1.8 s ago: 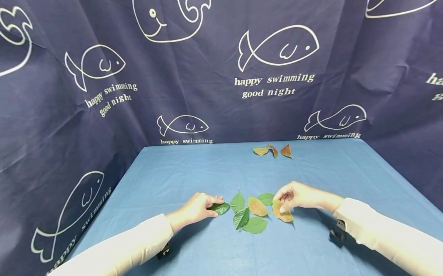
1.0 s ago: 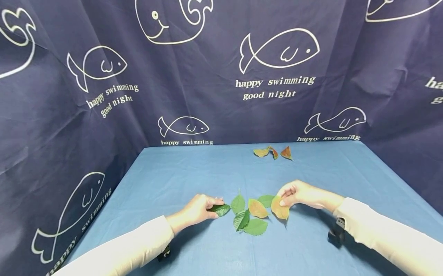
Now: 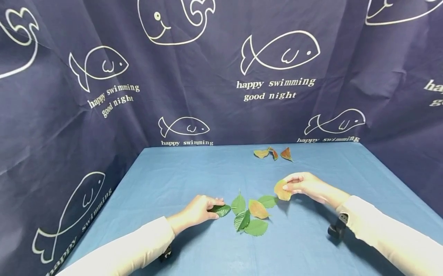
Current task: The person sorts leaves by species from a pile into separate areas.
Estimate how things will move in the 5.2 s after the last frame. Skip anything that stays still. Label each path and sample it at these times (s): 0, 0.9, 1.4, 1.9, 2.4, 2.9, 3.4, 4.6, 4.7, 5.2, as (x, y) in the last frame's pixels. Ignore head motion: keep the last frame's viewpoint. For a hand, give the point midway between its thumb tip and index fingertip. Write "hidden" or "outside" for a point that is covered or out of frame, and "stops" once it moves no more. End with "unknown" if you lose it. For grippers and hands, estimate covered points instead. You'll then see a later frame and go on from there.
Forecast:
yellow-orange leaf: (282, 191) (290, 184) (293, 177) (291, 165) (286, 163) stops
right hand: (287, 187) (296, 180) (299, 173) (297, 161) (294, 158) (293, 160) (293, 160) (299, 156) (298, 155) (293, 155)

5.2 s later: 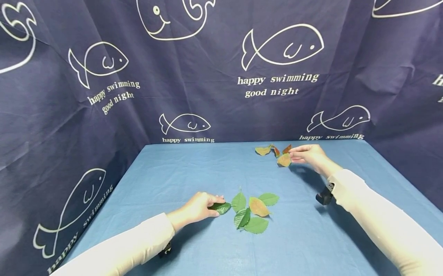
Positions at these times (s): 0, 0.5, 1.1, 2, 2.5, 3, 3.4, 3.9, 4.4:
orange leaf with green edge: (258, 207) (258, 207) (258, 207) (258, 207) (259, 211) (257, 210) (254, 203) (254, 193) (259, 182)
right hand: (295, 153) (275, 165) (266, 175) (257, 197) (257, 202) (257, 201) (257, 196) (259, 185) (264, 175)

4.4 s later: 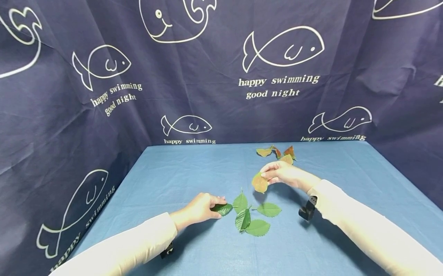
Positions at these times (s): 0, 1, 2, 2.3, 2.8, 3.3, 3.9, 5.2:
orange leaf with green edge: (260, 182) (261, 169) (266, 157) (268, 156) (269, 158) (271, 160) stops
right hand: (265, 176) (268, 163) (274, 150) (276, 151) (279, 153) (281, 156) (284, 154) (284, 162)

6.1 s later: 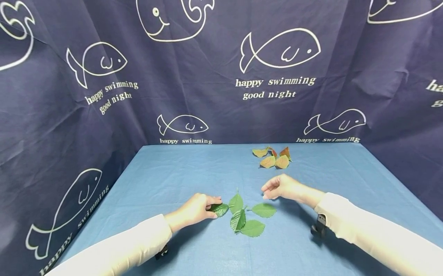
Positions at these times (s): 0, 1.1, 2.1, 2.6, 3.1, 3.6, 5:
light green leaf: (264, 210) (263, 211) (259, 204) (258, 185) (256, 179) (254, 174) (247, 162)
right hand: (266, 195) (269, 211) (267, 201) (267, 185) (265, 178) (264, 173) (256, 161)

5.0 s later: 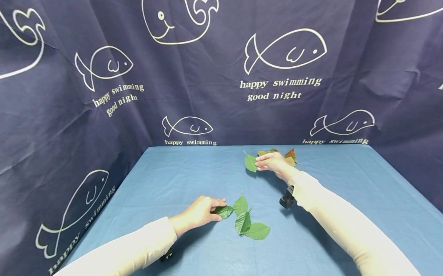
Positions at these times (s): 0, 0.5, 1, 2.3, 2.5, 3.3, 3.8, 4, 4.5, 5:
light green leaf: (251, 163) (248, 157) (246, 151) (243, 158) stops
right hand: (260, 162) (258, 158) (256, 151) (253, 156) (254, 155) (249, 154) (242, 163) (240, 166) (239, 174) (241, 187)

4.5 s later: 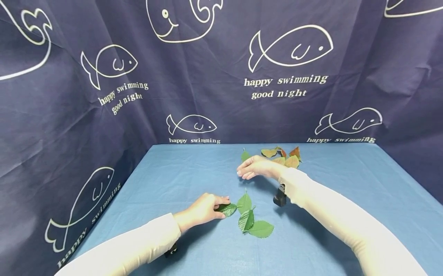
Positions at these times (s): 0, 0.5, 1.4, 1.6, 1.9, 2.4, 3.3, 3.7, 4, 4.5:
light green leaf: (244, 204) (244, 204) (244, 204) (244, 204) (245, 205) (246, 198) (243, 184) (241, 177) (241, 173) (238, 164)
right hand: (242, 173) (244, 185) (248, 192) (248, 192) (248, 191) (249, 184) (252, 172) (254, 168) (255, 165) (254, 160)

